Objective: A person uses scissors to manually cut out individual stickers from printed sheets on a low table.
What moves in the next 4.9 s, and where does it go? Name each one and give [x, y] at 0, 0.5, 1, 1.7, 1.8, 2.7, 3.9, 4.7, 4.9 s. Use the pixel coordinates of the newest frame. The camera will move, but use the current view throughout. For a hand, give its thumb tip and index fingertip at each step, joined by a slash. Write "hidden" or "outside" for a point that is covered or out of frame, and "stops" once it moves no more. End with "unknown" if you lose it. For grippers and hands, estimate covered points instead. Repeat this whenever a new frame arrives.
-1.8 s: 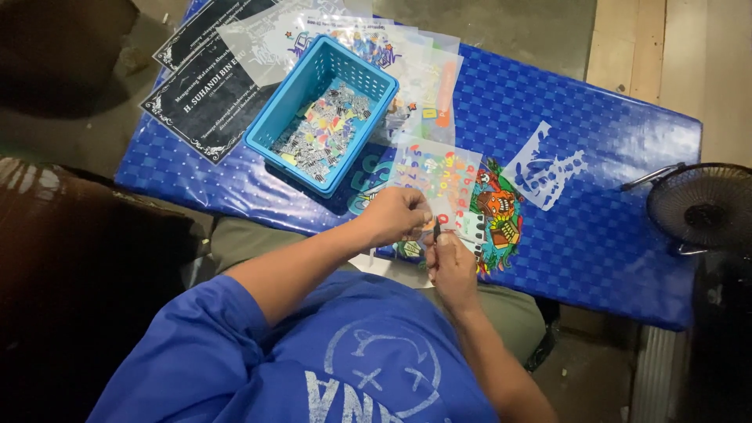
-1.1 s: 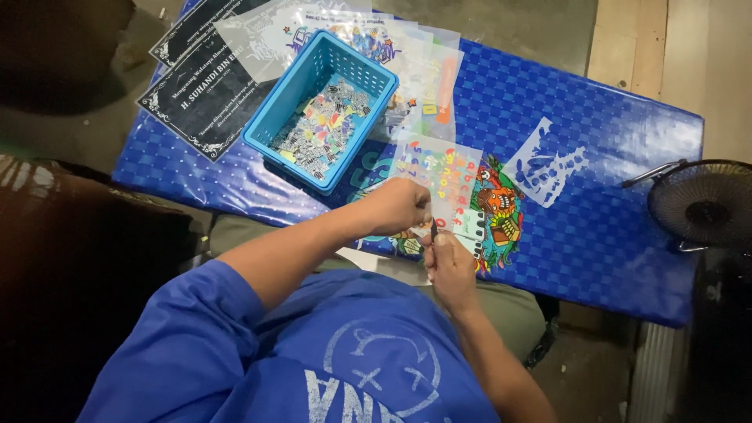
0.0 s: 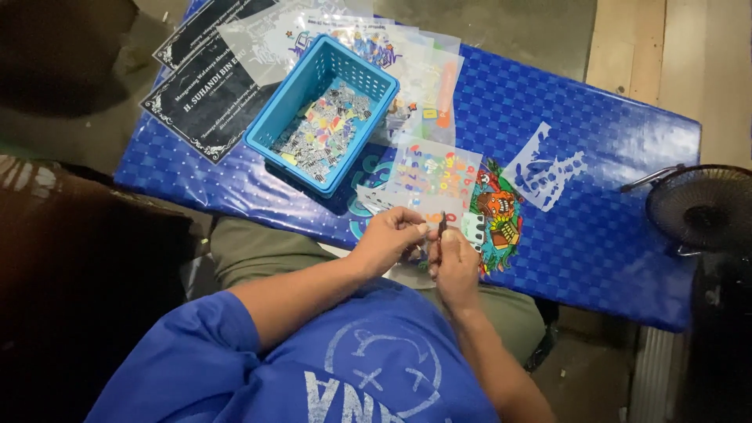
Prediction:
translucent sticker sheet with cut-out holes: [417, 235] [414, 214] [412, 211] [412, 211] [411, 211] [424, 221] stops
left hand: [424, 229]/[420, 224] [431, 216]/[428, 221] [429, 215]/[427, 224] [427, 219]/[419, 229] [427, 221]/[418, 231] [437, 212]/[437, 217] [434, 219]/[428, 227] stops
right hand: [452, 231]/[430, 238] [450, 231]/[429, 243] [447, 231]/[427, 242] [448, 232]/[427, 242] [447, 233]/[427, 243] [454, 228]/[430, 261] [449, 234]/[429, 251] stops

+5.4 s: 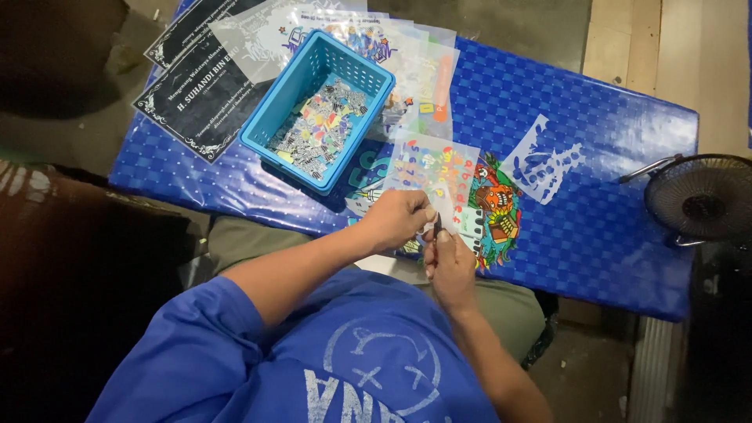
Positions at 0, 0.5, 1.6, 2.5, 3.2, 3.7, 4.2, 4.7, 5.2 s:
translucent sticker sheet with cut-out holes: [418, 222] [419, 221] [427, 210] [424, 212] [417, 228] [402, 214] stops
right hand: [445, 233]/[425, 241] [446, 232]/[426, 243] [451, 226]/[430, 254] [447, 233]/[428, 249] [446, 231]/[426, 254] [446, 235]/[428, 247] [444, 235]/[425, 250] [442, 237]/[424, 250] [440, 237]/[424, 257]

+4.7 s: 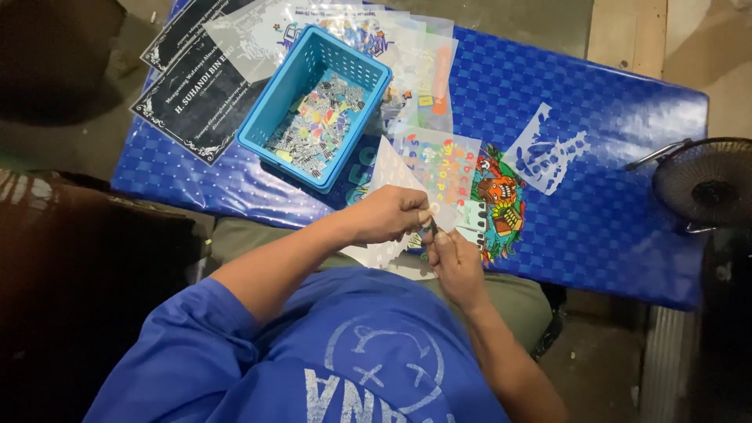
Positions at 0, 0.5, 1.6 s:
translucent sticker sheet with cut-out holes: [399, 209] [399, 210] [425, 201]
left hand: [422, 214]/[417, 228] [423, 214]/[416, 228] [432, 213]/[432, 224]

